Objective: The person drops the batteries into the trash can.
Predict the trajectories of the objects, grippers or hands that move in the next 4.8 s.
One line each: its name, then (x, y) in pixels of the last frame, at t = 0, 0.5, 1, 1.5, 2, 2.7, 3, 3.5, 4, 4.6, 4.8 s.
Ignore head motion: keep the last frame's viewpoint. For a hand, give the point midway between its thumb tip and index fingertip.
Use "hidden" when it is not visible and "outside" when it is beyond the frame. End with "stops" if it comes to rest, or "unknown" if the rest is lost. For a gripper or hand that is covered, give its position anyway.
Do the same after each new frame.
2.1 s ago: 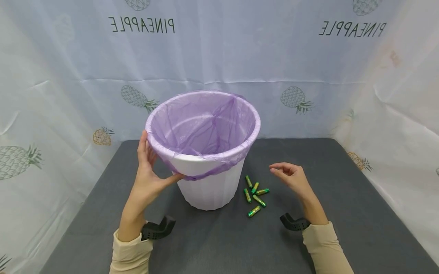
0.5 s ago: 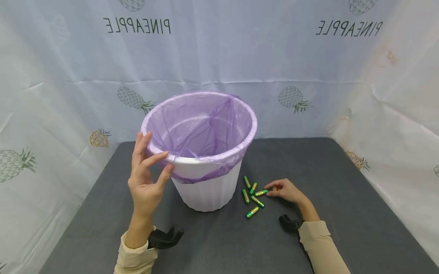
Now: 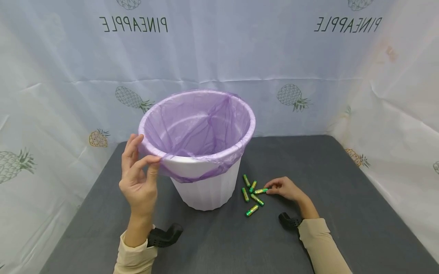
green and yellow battery: (261, 191) (262, 189) (262, 188) (262, 184) (264, 175) (267, 162) (269, 154) (270, 141) (274, 131) (264, 124) (257, 123)
left hand: (158, 161) (145, 160) (141, 145) stops
right hand: (268, 193) (268, 190) (268, 191) (269, 187) (271, 178) (276, 165) (279, 158) (280, 145) (284, 135) (274, 129) (268, 128)

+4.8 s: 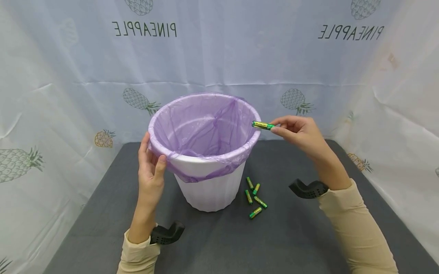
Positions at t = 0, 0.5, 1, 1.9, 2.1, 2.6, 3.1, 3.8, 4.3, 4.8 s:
green and yellow battery: (263, 126) (251, 126) (250, 128) hidden hidden hidden hidden hidden hidden hidden
right hand: (273, 130) (261, 126) (259, 127) (269, 138) (270, 145) (266, 159) (262, 173) (257, 180) (251, 182) (251, 183)

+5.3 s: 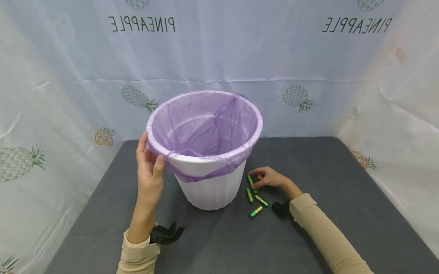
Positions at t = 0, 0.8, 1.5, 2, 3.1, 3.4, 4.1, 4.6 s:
green and yellow battery: (250, 181) (253, 179) (256, 178) (258, 176) (262, 166) (264, 166) (269, 159) (270, 153)
right hand: (251, 183) (253, 182) (256, 181) (258, 178) (262, 168) (265, 168) (269, 161) (270, 155)

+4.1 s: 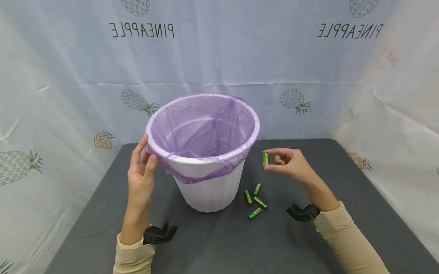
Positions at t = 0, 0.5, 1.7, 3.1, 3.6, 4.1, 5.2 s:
green and yellow battery: (265, 159) (267, 153) (264, 132) hidden hidden hidden hidden
right hand: (266, 162) (268, 156) (263, 133) (252, 128) (264, 134) (267, 151) (263, 178)

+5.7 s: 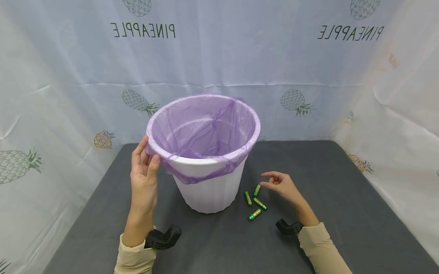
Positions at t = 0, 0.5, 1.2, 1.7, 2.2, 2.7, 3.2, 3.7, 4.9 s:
green and yellow battery: (257, 191) (257, 191) (257, 191) (257, 188) (257, 188) (258, 188) (259, 188) (260, 185) (264, 170)
right hand: (262, 182) (262, 185) (261, 190) (258, 190) (257, 190) (259, 190) (260, 191) (261, 187) (264, 172)

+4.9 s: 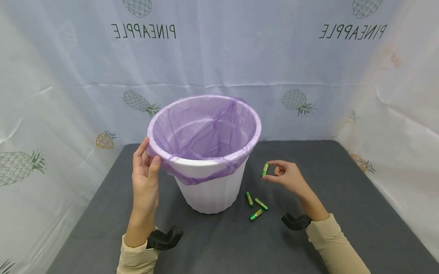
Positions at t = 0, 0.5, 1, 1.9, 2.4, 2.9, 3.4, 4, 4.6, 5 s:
green and yellow battery: (265, 170) (266, 160) (269, 151) (272, 135) (263, 131) (255, 129) (255, 129) hidden hidden hidden
right hand: (266, 172) (268, 163) (270, 154) (274, 137) (265, 132) (257, 131) (258, 130) (262, 135) (266, 149) (265, 158)

